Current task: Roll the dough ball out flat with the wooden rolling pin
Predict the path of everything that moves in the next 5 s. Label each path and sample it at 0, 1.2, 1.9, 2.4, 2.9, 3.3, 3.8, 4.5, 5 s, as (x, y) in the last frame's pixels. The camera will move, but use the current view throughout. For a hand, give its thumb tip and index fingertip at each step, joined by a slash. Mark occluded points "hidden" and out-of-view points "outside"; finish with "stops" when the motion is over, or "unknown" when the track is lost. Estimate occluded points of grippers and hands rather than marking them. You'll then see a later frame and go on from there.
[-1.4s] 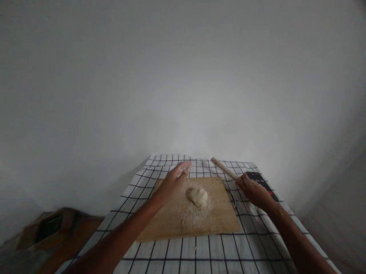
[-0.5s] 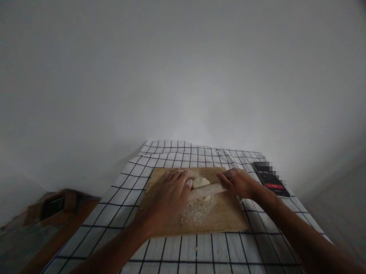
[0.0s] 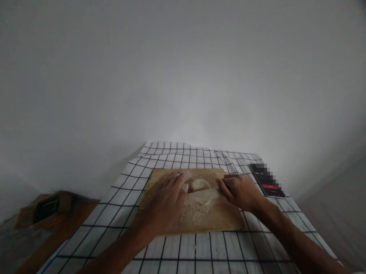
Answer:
wooden rolling pin: (201, 196) (204, 191) (201, 192) (205, 194) (201, 187) (199, 197) (201, 186) (200, 190) (196, 194)
left hand: (185, 189)/(190, 177) (188, 188)/(191, 175) (179, 189)/(185, 182) (185, 178)/(193, 169) (190, 168)/(196, 165) (184, 183)/(190, 172) (188, 171)/(195, 166) (192, 175)/(194, 165) (178, 185)/(184, 175)
right hand: (218, 182)/(225, 193) (219, 175)/(212, 172) (222, 180)/(223, 186) (225, 186)/(224, 194) (219, 190)/(216, 190) (216, 193)/(216, 199) (218, 187)/(216, 189) (217, 187)/(211, 183) (212, 188)/(209, 179)

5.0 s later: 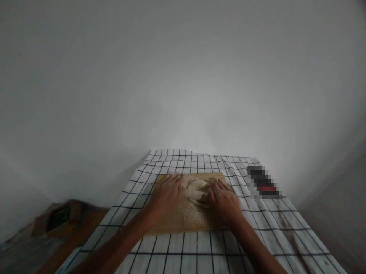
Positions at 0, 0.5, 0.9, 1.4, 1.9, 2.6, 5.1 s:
wooden rolling pin: (197, 196) (197, 205) (202, 189) (201, 199) (203, 187) (201, 185) (202, 204)
left hand: (181, 188)/(186, 179) (185, 202)/(191, 186) (190, 180)/(192, 173) (191, 201)/(191, 184) (193, 190)/(193, 179) (192, 186)/(194, 179) (192, 192)/(198, 179)
right hand: (211, 189)/(209, 182) (215, 202)/(212, 190) (213, 171)/(211, 173) (214, 185)/(210, 186) (208, 171)/(204, 169) (208, 170)/(204, 172) (223, 213)/(217, 208)

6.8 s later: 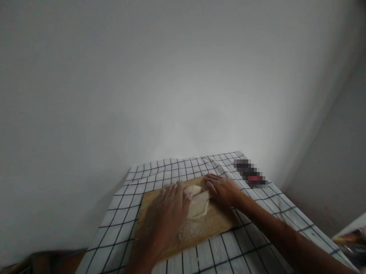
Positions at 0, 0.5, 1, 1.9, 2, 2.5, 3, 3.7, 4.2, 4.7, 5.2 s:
wooden rolling pin: (198, 199) (198, 202) (195, 193) (191, 189) (194, 192) (197, 209) (191, 188) (195, 205) (191, 190) (195, 209) (199, 193)
left hand: (186, 200)/(186, 188) (189, 206)/(186, 189) (190, 198)/(183, 185) (186, 197)/(181, 187) (188, 196)/(181, 185) (191, 217)/(186, 193) unknown

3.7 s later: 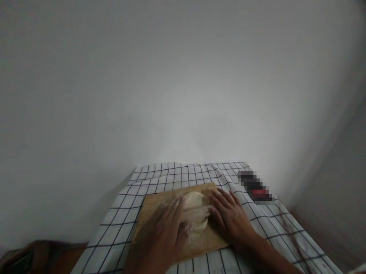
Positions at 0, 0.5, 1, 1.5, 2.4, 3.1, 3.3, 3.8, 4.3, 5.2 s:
wooden rolling pin: (195, 214) (192, 197) (195, 218) (200, 201) (196, 201) (193, 215) (192, 218) (200, 199) (191, 213) (202, 201)
left hand: (188, 228)/(187, 202) (183, 212)/(183, 198) (183, 235)/(184, 210) (191, 183)/(194, 176) (186, 187)/(190, 180) (179, 244)/(183, 219) (176, 235)/(183, 215) (190, 181)/(194, 175) (174, 229)/(179, 208) unknown
right hand: (215, 211)/(207, 198) (193, 176)/(195, 180) (219, 230)/(211, 210) (214, 200)/(207, 195) (211, 196)/(206, 191) (209, 195)/(204, 191) (209, 194)/(203, 188) (213, 190)/(208, 186) (208, 199)/(200, 193) (208, 194)/(202, 191)

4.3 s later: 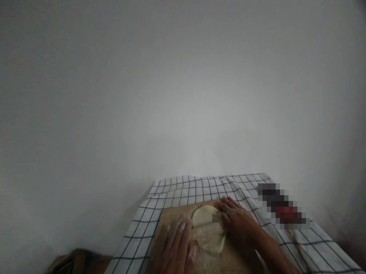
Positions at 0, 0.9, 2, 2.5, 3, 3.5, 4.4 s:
wooden rolling pin: (206, 231) (217, 217) (215, 211) (209, 226) (210, 212) (207, 211) (207, 210)
right hand: (224, 215)/(215, 208) (223, 209)/(216, 206) (224, 190)/(226, 194) (223, 216)/(220, 214) (216, 189)/(218, 196) (217, 196)/(217, 200) (212, 193)/(214, 196)

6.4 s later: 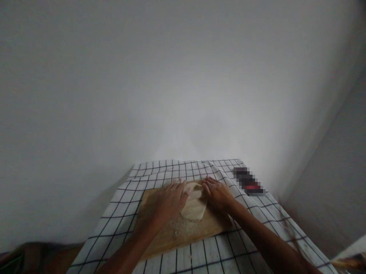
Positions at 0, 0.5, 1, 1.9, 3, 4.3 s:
wooden rolling pin: (194, 195) (193, 211) (193, 188) (196, 206) (197, 196) (195, 192)
left hand: (186, 192)/(188, 184) (182, 212)/(189, 197) (183, 186)/(186, 182) unknown
right hand: (204, 187)/(201, 185) (208, 218)/(202, 208) (202, 179)/(199, 177) (209, 200)/(205, 198) (204, 178)/(202, 181) (202, 178)/(200, 178)

